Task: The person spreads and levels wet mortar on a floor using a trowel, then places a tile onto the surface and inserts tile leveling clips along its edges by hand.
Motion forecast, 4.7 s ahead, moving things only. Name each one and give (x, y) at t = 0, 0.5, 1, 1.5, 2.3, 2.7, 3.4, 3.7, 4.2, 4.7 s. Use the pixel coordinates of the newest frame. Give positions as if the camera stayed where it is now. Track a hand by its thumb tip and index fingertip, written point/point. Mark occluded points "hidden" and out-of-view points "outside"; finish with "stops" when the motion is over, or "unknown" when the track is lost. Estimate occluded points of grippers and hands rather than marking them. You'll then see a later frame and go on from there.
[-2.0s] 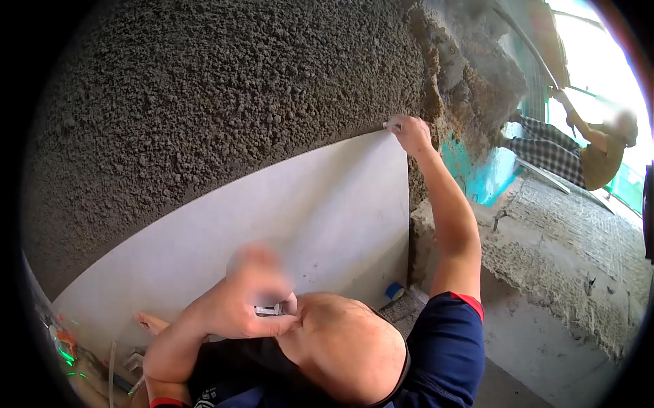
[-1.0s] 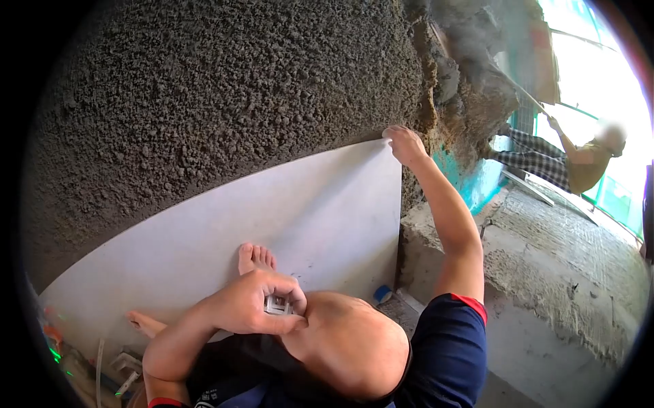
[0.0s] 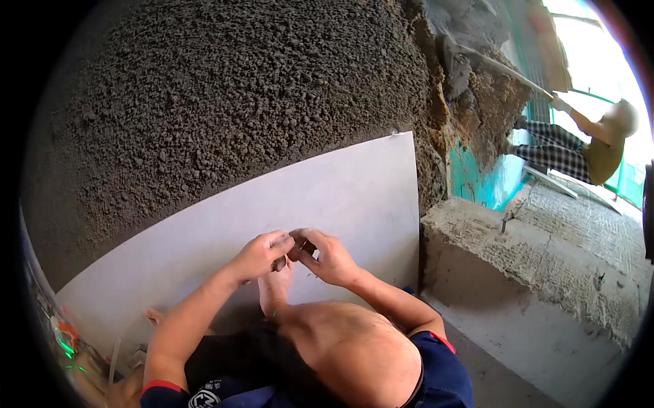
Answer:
bunch of clear tile leveling clips: (281, 259) (264, 248) (265, 246) (258, 240) (238, 243) (123, 289) (105, 287) (85, 311) (127, 293) (149, 278)
clear tile leveling clip: (310, 250) (322, 162) (304, 160) stops
clear tile leveling clip: hidden hidden hidden hidden (263, 204) (212, 194) (198, 198) stops
clear tile leveling clip: hidden hidden hidden hidden hidden hidden hidden hidden (132, 288) (148, 267)
left hand: (292, 241)/(296, 249) (271, 222)/(279, 231) (270, 221)/(278, 232) (266, 216)/(272, 224) (243, 252)/(243, 246) (130, 296)/(127, 296) (113, 289)/(113, 291) (95, 314)/(93, 313) (129, 304)/(133, 296) (147, 281)/(154, 272)
right hand: (296, 253)/(292, 236) (322, 161)/(321, 156) (311, 163)/(306, 160) (314, 162)/(301, 158) (268, 204)/(255, 198) (209, 200)/(202, 194) (208, 204)/(197, 203) (203, 207)/(194, 202) (125, 302)/(117, 284) (135, 262)/(139, 260)

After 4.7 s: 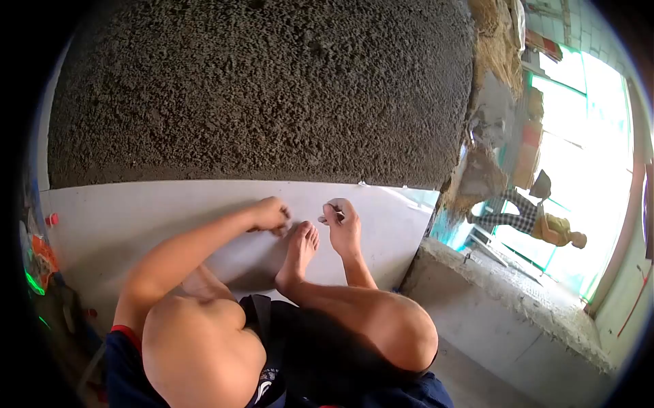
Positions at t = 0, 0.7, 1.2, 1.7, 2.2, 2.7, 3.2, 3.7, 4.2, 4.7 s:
bunch of clear tile leveling clips: (283, 224) (244, 243) (243, 238) (192, 215) hidden hidden hidden hidden hidden hidden
clear tile leveling clip: (329, 215) (287, 177) stops
left hand: (285, 226)/(289, 220) (249, 250)/(255, 241) (248, 245)/(253, 235) (199, 218)/(199, 203) (165, 184)/(166, 169) (170, 188)/(174, 176) (174, 182)/(177, 180) (169, 187)/(178, 175) (112, 225)/(102, 208) unknown
right hand: (326, 207)/(328, 206) (291, 183)/(289, 178) (291, 184)/(287, 183) (296, 197)/(295, 190) (284, 234)/(284, 230) (284, 231)/(282, 227) (280, 226)/(279, 223) (289, 222)/(286, 220) (291, 210)/(289, 203) (282, 254)/(288, 252)

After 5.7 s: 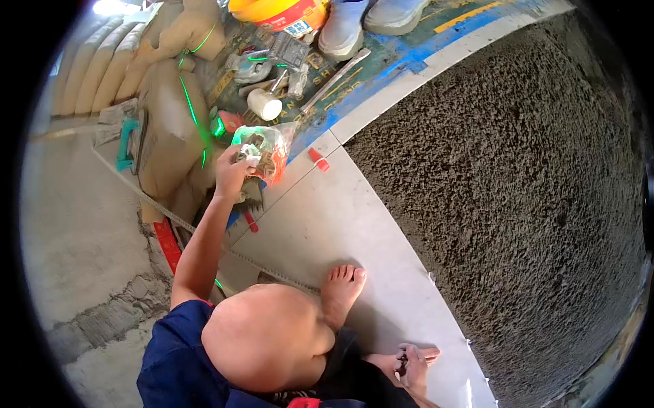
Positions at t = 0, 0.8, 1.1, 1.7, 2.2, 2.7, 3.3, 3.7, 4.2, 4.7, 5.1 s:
clear tile leveling clip: (248, 155) (258, 164) (324, 207) (402, 312) (353, 163) (363, 170) (367, 164) (365, 172) (371, 176) (367, 176) (366, 170)
left hand: (251, 159)/(252, 148) (255, 170)/(259, 152) (321, 204)/(335, 197) (403, 319)/(410, 315) (355, 166)/(354, 164) (359, 169)/(362, 167) (364, 162)/(367, 159) (357, 169)/(364, 170) (359, 173)/(368, 174) (356, 174)/(365, 175) (355, 169)/(364, 168)
right hand: (412, 347)/(402, 347) (413, 347)/(404, 348) (409, 349)/(403, 346) (421, 337)/(426, 336) (416, 342)/(418, 346) (421, 339)/(421, 343) (422, 339)/(421, 342) (421, 337)/(420, 341) stops

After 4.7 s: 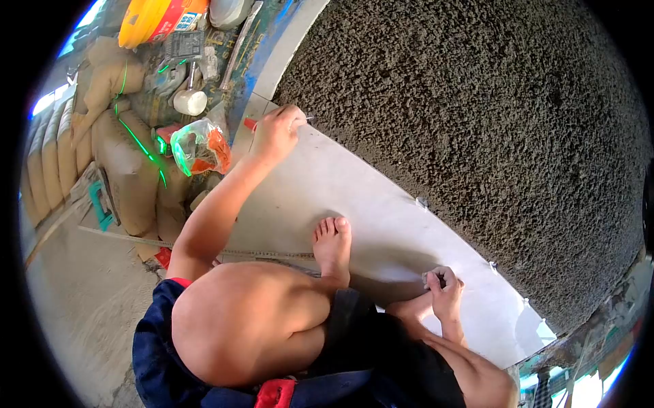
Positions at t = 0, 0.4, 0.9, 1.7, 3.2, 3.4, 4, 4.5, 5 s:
left hand: (291, 123)/(299, 119) (287, 118)/(295, 113) (286, 122)/(295, 116) (293, 124)/(304, 120) (277, 65)/(277, 63) (280, 68)/(279, 68) stops

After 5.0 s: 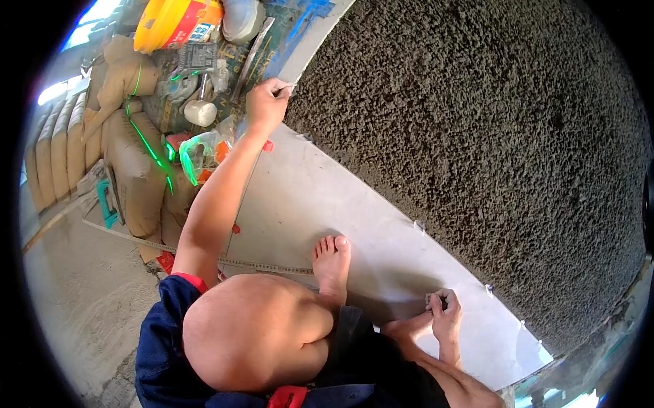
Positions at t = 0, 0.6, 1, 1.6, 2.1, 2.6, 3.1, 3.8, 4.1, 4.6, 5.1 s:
clear tile leveling clip: (431, 301) (432, 302) (433, 302) (475, 303) outside outside outside outside outside outside outside
left hand: (290, 89)/(286, 89) (290, 88)/(285, 90) (292, 88)/(288, 86) (282, 61)/(278, 56) (308, 9)/(297, 0) stops
right hand: (433, 294)/(434, 297) (435, 295)/(435, 298) (435, 296)/(435, 298) (479, 298)/(481, 298) outside outside outside outside outside outside outside

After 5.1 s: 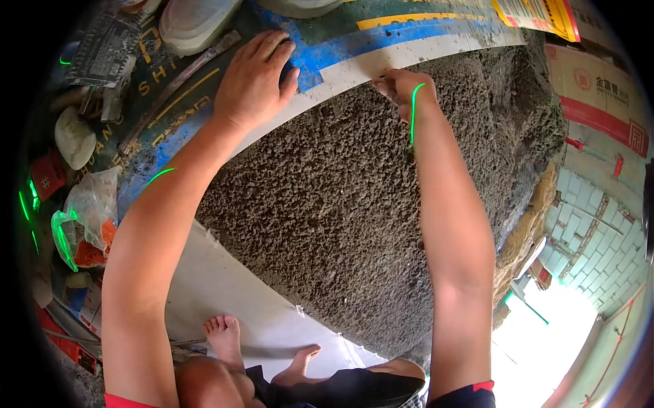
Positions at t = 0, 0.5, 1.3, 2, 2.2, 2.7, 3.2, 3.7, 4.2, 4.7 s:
clear tile leveling clip: (377, 81) (381, 81) (378, 79) (375, 79) (387, 79) (374, 79) (372, 81) (363, 84) (371, 79) (365, 79)
right hand: (388, 70)/(382, 77) (392, 68)/(383, 73) (389, 69)/(382, 74) (388, 69)/(381, 73) (400, 69)/(390, 75) (384, 70)/(377, 72) (384, 77)/(375, 78) (373, 80)/(367, 82) (384, 76)/(377, 74) (378, 72)/(372, 77)

